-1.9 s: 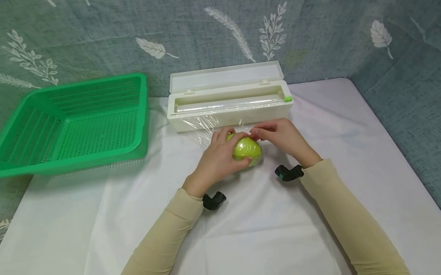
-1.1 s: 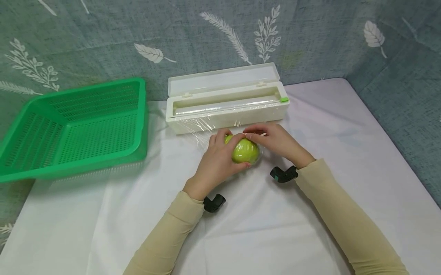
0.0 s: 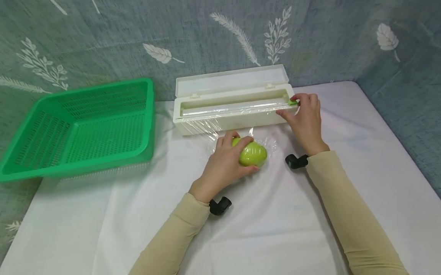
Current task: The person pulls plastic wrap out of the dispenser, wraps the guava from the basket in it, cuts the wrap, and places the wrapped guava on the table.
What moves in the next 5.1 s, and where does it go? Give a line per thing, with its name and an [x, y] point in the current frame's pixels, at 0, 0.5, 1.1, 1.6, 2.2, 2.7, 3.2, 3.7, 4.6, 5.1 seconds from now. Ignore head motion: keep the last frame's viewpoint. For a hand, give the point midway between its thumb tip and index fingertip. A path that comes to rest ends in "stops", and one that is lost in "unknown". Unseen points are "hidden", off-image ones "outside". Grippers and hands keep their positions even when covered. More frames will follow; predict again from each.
small green slide cutter: [293, 102] [288, 103] [280, 104] [277, 106] [274, 107] [270, 107] [266, 108] [265, 108] [264, 109] [262, 109]
right hand: [276, 106] [274, 107] [269, 107] [267, 110] [263, 110] [257, 113] stops

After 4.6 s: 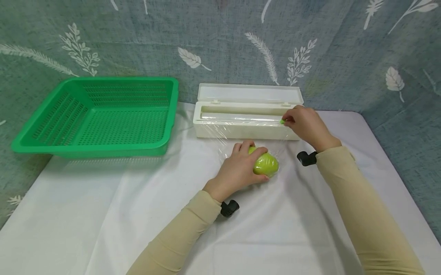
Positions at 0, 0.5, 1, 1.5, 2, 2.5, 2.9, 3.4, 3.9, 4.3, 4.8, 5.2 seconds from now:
small green slide cutter: [283, 122] [281, 122] [277, 122] [274, 122] [273, 122] [272, 122] [268, 122] [264, 121] [262, 121] [262, 121] stops
right hand: [275, 124] [273, 124] [270, 123] [267, 124] [265, 124] [264, 124] [260, 124] [256, 124] [255, 124] [254, 124] stops

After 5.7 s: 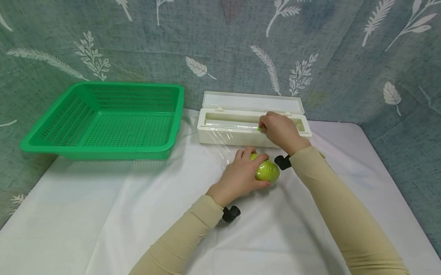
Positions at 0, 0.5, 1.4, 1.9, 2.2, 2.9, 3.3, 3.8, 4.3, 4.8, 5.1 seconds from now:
small green slide cutter: [260, 129] [260, 129] [257, 129] [254, 129] [251, 129] [249, 128] [249, 129] [248, 129] [245, 129] [243, 128] [241, 128]
right hand: [252, 130] [250, 129] [248, 129] [245, 129] [242, 129] [242, 130] [241, 129] [239, 129] [238, 130] [235, 130] [234, 130]

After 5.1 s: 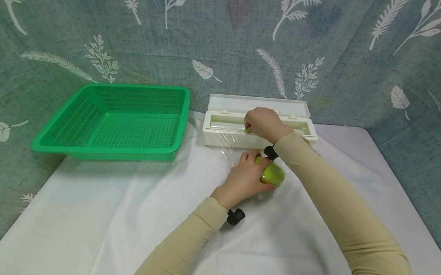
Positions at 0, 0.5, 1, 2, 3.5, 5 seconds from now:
clear plastic wrap sheet: [246, 145] [245, 145] [244, 146] [241, 145] [231, 146] [229, 147]
small green slide cutter: [247, 131] [245, 131] [243, 131] [236, 130] [219, 130] [215, 130]
right hand: [239, 132] [238, 132] [236, 133] [229, 132] [214, 131] [211, 130]

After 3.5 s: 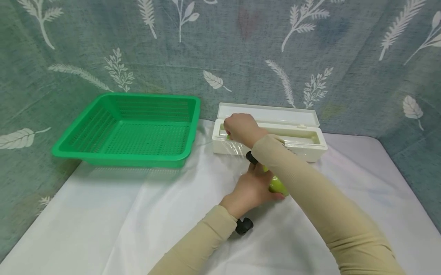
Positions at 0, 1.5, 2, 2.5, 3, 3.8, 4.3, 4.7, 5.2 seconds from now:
clear plastic wrap sheet: [240, 153] [238, 153] [236, 153] [236, 153] [231, 155] [235, 155] [242, 155] [249, 154] [260, 154]
small green slide cutter: [229, 137] [225, 137] [223, 137] [222, 137] [215, 136] stops
right hand: [224, 138] [221, 137] [220, 137] [219, 137] [210, 134] [207, 138] [214, 134] [235, 136] [267, 143]

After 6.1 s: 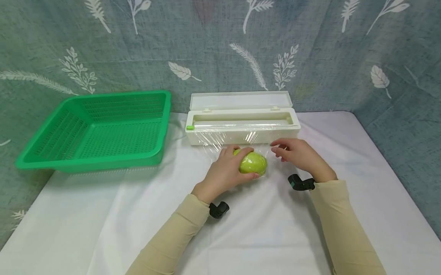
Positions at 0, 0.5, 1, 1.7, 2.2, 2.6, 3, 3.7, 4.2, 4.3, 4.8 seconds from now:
clear plastic wrap sheet: [237, 141] [237, 141] [238, 140] [239, 141] [240, 141] [241, 141] [240, 142] [233, 142] [228, 143] stops
left hand: [247, 163] [247, 161] [247, 161] [247, 161] [247, 162] [248, 163] [248, 163] [246, 161] [243, 159] [241, 158] [244, 154]
right hand: [262, 149] [257, 161] [261, 155] [268, 152] [267, 144] [266, 140] [267, 143] [257, 141] [257, 153] [256, 155] [248, 171]

